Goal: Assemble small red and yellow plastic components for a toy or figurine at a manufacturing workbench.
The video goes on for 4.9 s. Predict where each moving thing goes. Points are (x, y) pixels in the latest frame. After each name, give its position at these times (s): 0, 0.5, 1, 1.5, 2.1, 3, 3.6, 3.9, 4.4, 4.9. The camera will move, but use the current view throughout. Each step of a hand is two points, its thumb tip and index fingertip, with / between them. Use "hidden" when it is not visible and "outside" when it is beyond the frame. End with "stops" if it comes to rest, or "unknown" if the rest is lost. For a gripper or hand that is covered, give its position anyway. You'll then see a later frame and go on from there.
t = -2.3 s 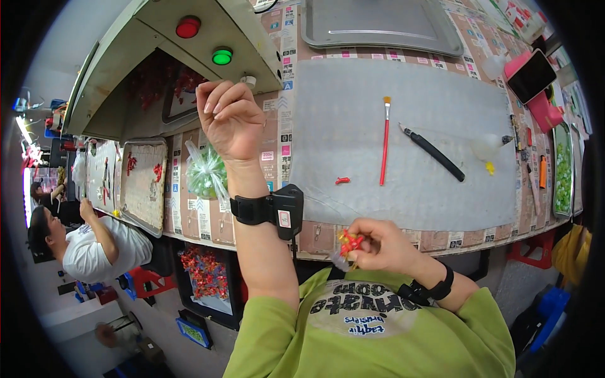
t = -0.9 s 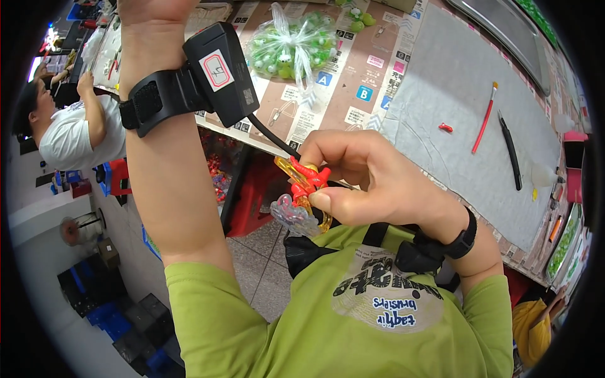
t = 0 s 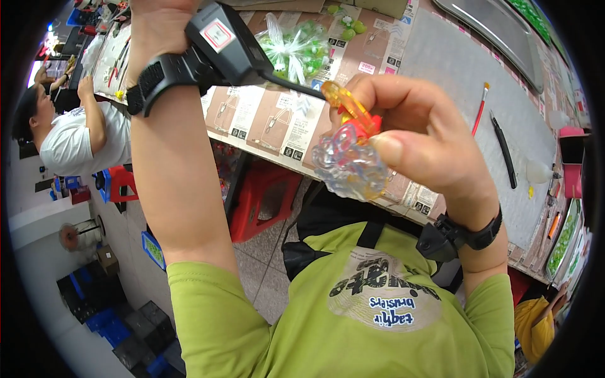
red figurine with amber ring and clear base: (351, 142) (384, 196) (426, 187) (440, 186) (446, 189) (450, 191) (450, 190) (450, 188) (450, 191) (442, 177)
right hand: (378, 145)/(351, 131) (394, 204)/(386, 192) (428, 198)/(429, 183) (439, 198)/(452, 181) (445, 204)/(451, 183) (450, 206)/(461, 188) (446, 206)/(465, 184) (445, 206)/(464, 183) (447, 205)/(461, 187) (471, 134)/(480, 118)

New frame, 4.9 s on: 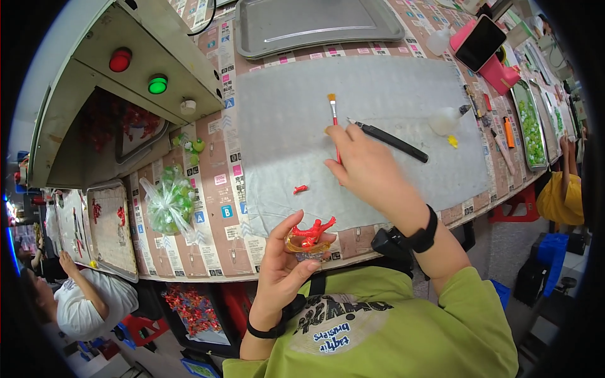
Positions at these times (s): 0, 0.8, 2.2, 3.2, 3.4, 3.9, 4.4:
red figurine with amber ring and clear base: (310, 239) (308, 237) (310, 238) (317, 236) (323, 238) stops
red-handled paintbrush: (337, 135) (386, 236) (380, 259) (339, 139) stops
left hand: (319, 262)/(299, 212) (313, 266)/(296, 214) (325, 260)/(298, 215) (333, 252)/(282, 213) (333, 254)/(285, 212) (329, 263)/(305, 220) (328, 261)/(307, 223)
right hand: (338, 158)/(337, 136) (372, 259)/(370, 241) (335, 281)/(352, 265) (327, 220)/(318, 216) (328, 219)/(329, 221) (333, 219)/(332, 225) (336, 214)/(332, 226)

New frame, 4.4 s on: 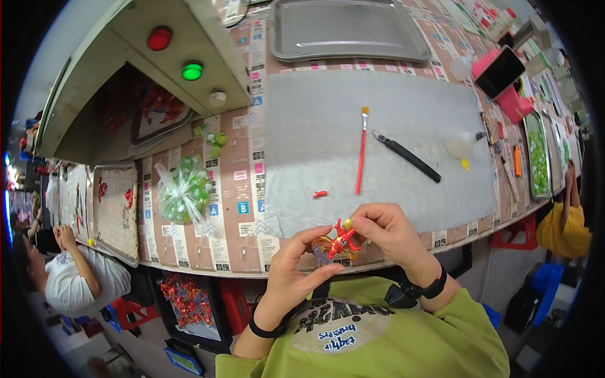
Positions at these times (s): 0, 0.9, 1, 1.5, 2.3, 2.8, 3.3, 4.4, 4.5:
red figurine with amber ring and clear base: (338, 243) (165, 308) (166, 305) hidden hidden hidden hidden hidden hidden
left hand: (340, 265)/(324, 226) (164, 308)/(169, 307) (165, 305)/(169, 306) (72, 254)/(72, 244) (158, 93)/(149, 86) (160, 91)/(156, 86) (130, 106)/(129, 104) (266, 93)/(268, 74) (264, 94)/(266, 75)
right hand: (354, 221)/(348, 232) (338, 208)/(333, 218) unknown

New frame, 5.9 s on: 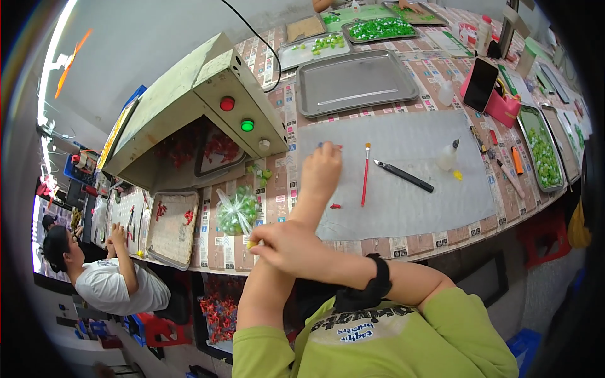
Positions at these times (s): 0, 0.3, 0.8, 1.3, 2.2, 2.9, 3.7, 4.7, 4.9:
red figurine with amber ring and bluish base: (329, 146) (289, 121) (304, 133) (353, 149) (267, 142) (302, 142) (272, 148) (145, 172) (128, 206)
left hand: (331, 160)/(335, 150) (285, 124)/(286, 119) (302, 141)/(300, 132) (351, 165)/(356, 153) (259, 151)/(262, 151) (298, 154)/(300, 140) (266, 158)/(267, 156) (162, 187)/(166, 165) (140, 212)/(141, 208)
right hand: (253, 248)/(256, 242) (286, 252)/(291, 240) (273, 278)/(270, 272) (261, 260)/(258, 248) (293, 277)/(291, 247) (284, 278)/(289, 256) (307, 281)/(302, 257) (297, 288)/(291, 283) (291, 295)/(279, 287)

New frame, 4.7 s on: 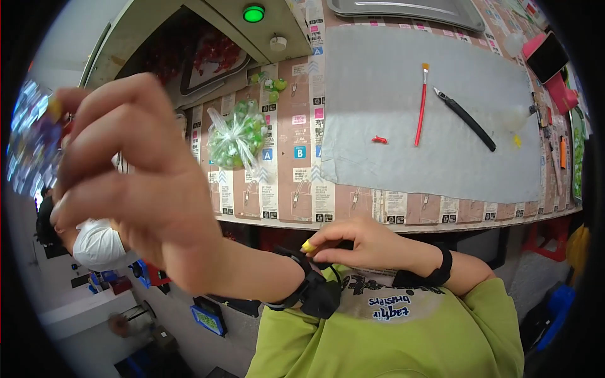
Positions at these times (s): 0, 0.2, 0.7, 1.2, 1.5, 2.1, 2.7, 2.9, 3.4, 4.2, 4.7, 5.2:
red figurine with amber ring and bluish base: (38, 137) (26, 228) (27, 242) (29, 254) (30, 261) (32, 240) (135, 88) (287, 77) (359, 147) (360, 156) (394, 172) (396, 184)
left hand: (74, 152)/(78, 102) (47, 224)/(48, 216) (51, 300)/(59, 288) (52, 259)/(55, 251) (55, 257)/(60, 253) (56, 212)/(61, 222) (143, 133)/(147, 98) (258, 109)/(265, 77) (339, 158)/(338, 134) (334, 161)/(340, 141) (377, 176)/(383, 156) (392, 187)/(400, 171)
right hand: (321, 258)/(311, 248) (313, 272)/(297, 258) (306, 272)/(295, 266) (329, 262)/(321, 255) (326, 269)/(317, 264) (313, 270)/(314, 266) (322, 266)/(315, 261) (366, 238)/(350, 227) (505, 260)/(482, 245) (536, 255)/(527, 259) (408, 184)/(413, 168) (411, 196)/(417, 184)

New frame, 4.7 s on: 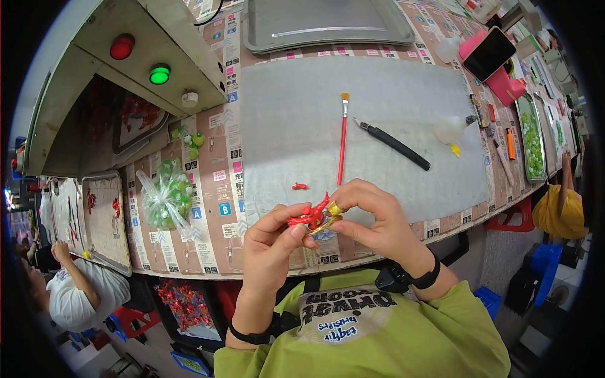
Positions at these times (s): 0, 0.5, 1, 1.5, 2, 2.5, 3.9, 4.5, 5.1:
red figurine with amber ring and bluish base: (317, 219) (320, 231) (322, 242) (327, 238) (327, 247) (325, 236) (316, 224) (313, 224) (332, 241)
small strip of yellow masking tape: hidden hidden hidden hidden (335, 241) (332, 231) (404, 189) hidden hidden
left hand: (299, 227)/(303, 205) (315, 236)/(323, 217) (315, 247)/(328, 229) (317, 251)/(325, 223) (311, 234)/(342, 232) (334, 260)/(323, 213) (309, 245)/(309, 213) (308, 233)/(309, 209) (329, 247)/(327, 211)
right hand: (333, 228)/(337, 212) (338, 240)/(340, 230) (343, 252)/(341, 245) (350, 243)/(357, 234) (339, 233)/(334, 225) (342, 224)/(346, 210) (413, 185)/(417, 181) (458, 150)/(466, 147) (336, 230)/(334, 241)

